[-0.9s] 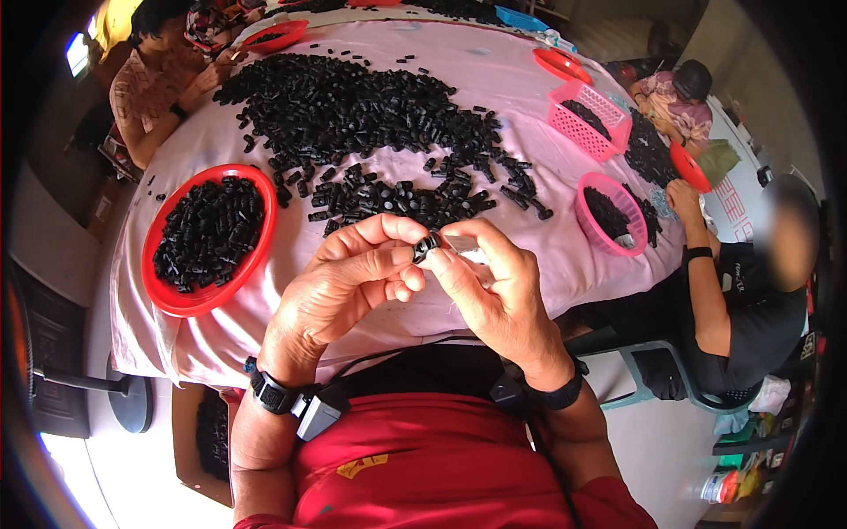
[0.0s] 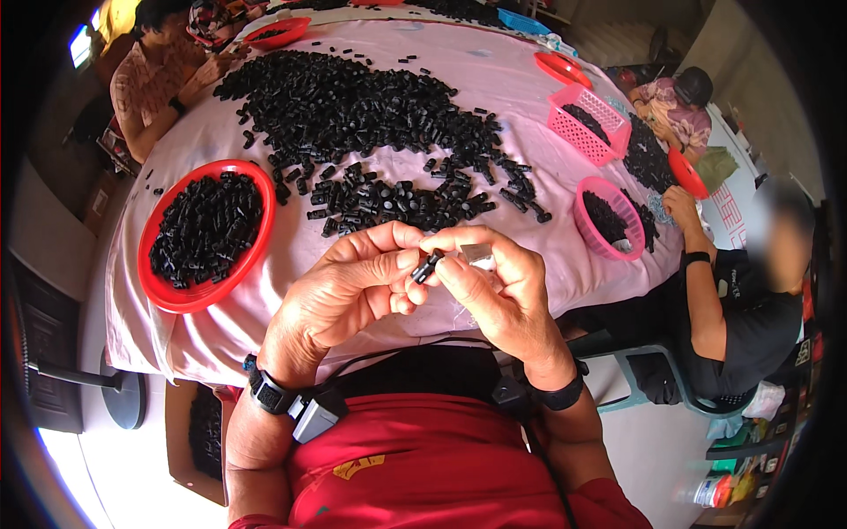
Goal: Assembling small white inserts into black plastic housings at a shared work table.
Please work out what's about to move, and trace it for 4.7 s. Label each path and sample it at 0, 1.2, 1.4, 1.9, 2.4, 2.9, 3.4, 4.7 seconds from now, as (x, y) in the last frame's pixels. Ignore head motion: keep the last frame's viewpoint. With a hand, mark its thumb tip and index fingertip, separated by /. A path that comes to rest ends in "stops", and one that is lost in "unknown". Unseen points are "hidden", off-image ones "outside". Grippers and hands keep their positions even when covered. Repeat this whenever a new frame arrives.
small metal blade tool: (472, 253) (452, 264) (452, 267) (452, 270) (451, 272) (451, 271) (450, 271) (461, 272)
left hand: (405, 251)/(427, 242) (409, 258)/(441, 241) stops
right hand: (445, 265)/(431, 242) (414, 290)/(446, 265) (416, 293)/(442, 258) (412, 297)/(439, 257) (413, 295)/(441, 261) (412, 296)/(438, 258) (411, 296)/(437, 260) (437, 279)/(438, 238)

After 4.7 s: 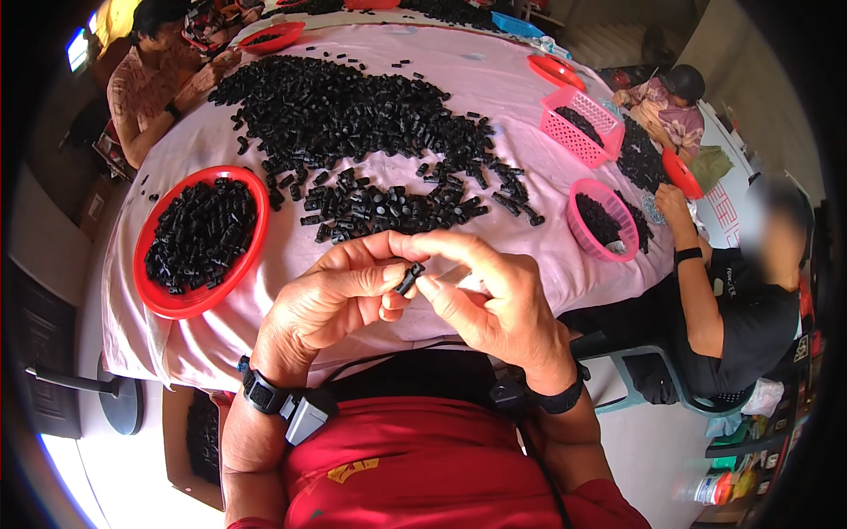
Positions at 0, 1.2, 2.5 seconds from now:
right hand: (428, 284)/(429, 243) (402, 302)/(438, 271) (402, 299)/(429, 267)

